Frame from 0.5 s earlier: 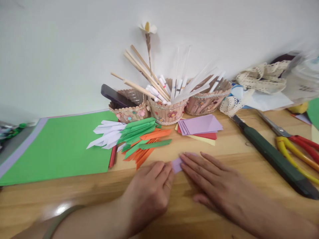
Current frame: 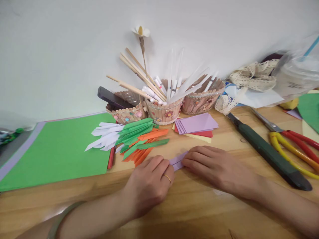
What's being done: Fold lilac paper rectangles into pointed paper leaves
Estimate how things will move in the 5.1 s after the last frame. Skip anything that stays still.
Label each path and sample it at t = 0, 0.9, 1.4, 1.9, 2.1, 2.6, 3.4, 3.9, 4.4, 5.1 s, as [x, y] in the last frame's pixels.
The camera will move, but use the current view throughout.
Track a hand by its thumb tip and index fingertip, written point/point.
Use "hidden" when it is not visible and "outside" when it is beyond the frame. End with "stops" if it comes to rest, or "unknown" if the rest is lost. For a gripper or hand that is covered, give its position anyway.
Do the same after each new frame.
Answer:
lilac folded paper leaf: [178, 162] [177, 167] [183, 164] [180, 166] [178, 166] [177, 167] [178, 166] [147, 140] stops
lilac paper rectangle: [199, 123] [199, 123] [199, 123] [199, 123] [199, 123] [199, 123] [199, 123] [198, 123] [199, 123] [181, 166]
left hand: [171, 169]/[170, 171] [166, 168]/[168, 169] [174, 166]/[167, 169] [166, 173]/[174, 164] [158, 183]/[168, 167] [155, 191]/[161, 178] [164, 175]/[166, 169] [151, 163]/[156, 149] [157, 158]/[159, 149] [173, 177]/[175, 180]
right hand: [192, 168]/[181, 165] [185, 159]/[187, 163] [188, 153]/[188, 158] [198, 170]/[184, 164] [206, 171]/[188, 161] [211, 170]/[192, 157] [198, 165]/[188, 161] [210, 133]/[204, 121] [217, 134]/[209, 131] [196, 169]/[193, 173]

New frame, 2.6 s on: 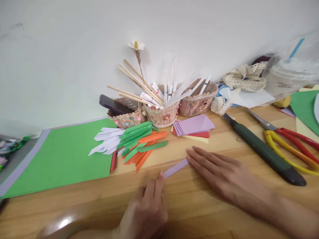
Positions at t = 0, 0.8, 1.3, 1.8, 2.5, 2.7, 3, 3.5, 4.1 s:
lilac folded paper leaf: [176, 168] [177, 167] [146, 143] stops
lilac paper rectangle: [196, 124] [196, 124] [195, 124] [196, 124] [180, 167] stops
left hand: [156, 192]/[161, 179] [164, 175]/[166, 170] [151, 164]/[155, 151] [156, 160]/[158, 151] [171, 177]/[175, 180] [171, 177]/[176, 180] [168, 172]/[173, 170] [165, 170]/[166, 171] [163, 166]/[166, 170]
right hand: [208, 169]/[190, 158] [195, 164]/[186, 161] [206, 134]/[200, 122] [212, 134]/[205, 132] [194, 169]/[191, 172] [195, 164]/[199, 169] [195, 161]/[199, 166] [194, 159]/[196, 162] [194, 159]/[197, 164]

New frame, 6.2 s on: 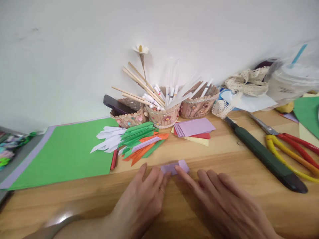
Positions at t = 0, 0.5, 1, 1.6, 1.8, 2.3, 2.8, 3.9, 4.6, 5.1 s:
lilac paper rectangle: [174, 168] [180, 167] [180, 167] [179, 162] [178, 157] [179, 164] [181, 165] [179, 157] stops
left hand: [160, 186]/[168, 172] [158, 187]/[168, 172] [156, 191]/[163, 175] [158, 177]/[165, 171] [163, 178]/[180, 165] [172, 177]/[179, 175] [168, 169]/[177, 163] [169, 187]/[173, 183] [170, 188]/[175, 183] [174, 184]/[177, 179]
right hand: [209, 194]/[181, 168] [208, 197]/[189, 178] [213, 194]/[196, 175] [195, 160]/[193, 161] [193, 169]/[191, 172] [187, 192]/[177, 188] [188, 183]/[177, 180] [185, 170]/[184, 175] [185, 168]/[189, 174] [186, 168]/[183, 170]

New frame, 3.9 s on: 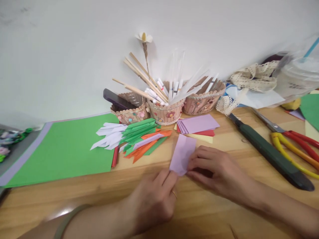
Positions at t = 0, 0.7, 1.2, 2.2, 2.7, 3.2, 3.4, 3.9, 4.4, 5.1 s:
lilac paper rectangle: [183, 155] [183, 154] [183, 154] [187, 170] [192, 195] [198, 193] stops
left hand: [173, 185]/[176, 181] [174, 186]/[179, 181] [178, 182]/[180, 177] [176, 175]/[178, 170] [178, 182]/[183, 172] [176, 180]/[182, 170] [176, 180]/[183, 171] [179, 179]/[184, 170] stops
right hand: [189, 168]/[188, 173] [188, 165]/[192, 172] [190, 166]/[186, 167] [194, 175]/[187, 177] [194, 167]/[200, 170] [190, 164]/[185, 167] [194, 163]/[188, 164] [197, 171]/[187, 170] [200, 175]/[189, 171] [199, 176]/[189, 174]

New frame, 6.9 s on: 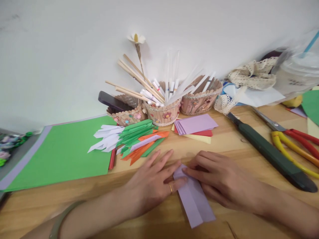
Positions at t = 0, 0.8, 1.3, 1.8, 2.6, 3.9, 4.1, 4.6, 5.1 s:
lilac paper rectangle: [192, 195] [192, 195] [192, 196] [192, 195] [185, 163] [183, 162] [183, 162] [184, 163] [191, 177]
left hand: [176, 186]/[185, 179] [171, 181]/[184, 175] [169, 182]/[183, 176] [168, 181]/[185, 176] [173, 182]/[179, 179] [179, 184]/[177, 182] [179, 184]/[178, 181] [173, 181]/[176, 178] [172, 180]/[180, 174]
right hand: [198, 177]/[183, 175] [196, 174]/[181, 171] [198, 170]/[182, 166] [214, 181]/[220, 196] [195, 176]/[189, 178] [191, 170]/[192, 177] [193, 177]/[184, 177] [200, 186]/[187, 182] [195, 180]/[185, 175]

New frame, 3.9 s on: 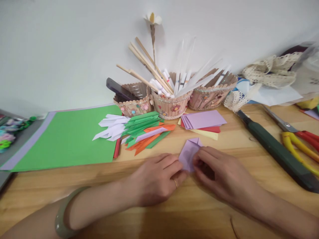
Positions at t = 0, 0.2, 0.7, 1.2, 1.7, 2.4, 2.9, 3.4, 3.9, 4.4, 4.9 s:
lilac paper rectangle: [189, 156] [189, 156] [191, 157] [198, 171] [203, 181] [203, 183] [203, 184] [203, 184] [190, 156] stops
left hand: [184, 177]/[181, 175] [184, 177]/[182, 174] [179, 173]/[181, 171] [178, 172]/[186, 168] [181, 172]/[187, 167] [181, 172]/[186, 169] [178, 173]/[187, 168] [178, 172]/[189, 168] [176, 165]/[177, 164] [179, 165]/[179, 167] [180, 166]/[178, 169]
right hand: [197, 165]/[197, 171] [200, 170]/[189, 171] [207, 180]/[192, 175] [203, 174]/[191, 168] [197, 158]/[198, 162] [206, 171]/[194, 166] [207, 171]/[196, 169] [207, 170]/[198, 171] [216, 163]/[209, 165] [206, 164]/[204, 163] [208, 165]/[205, 169]

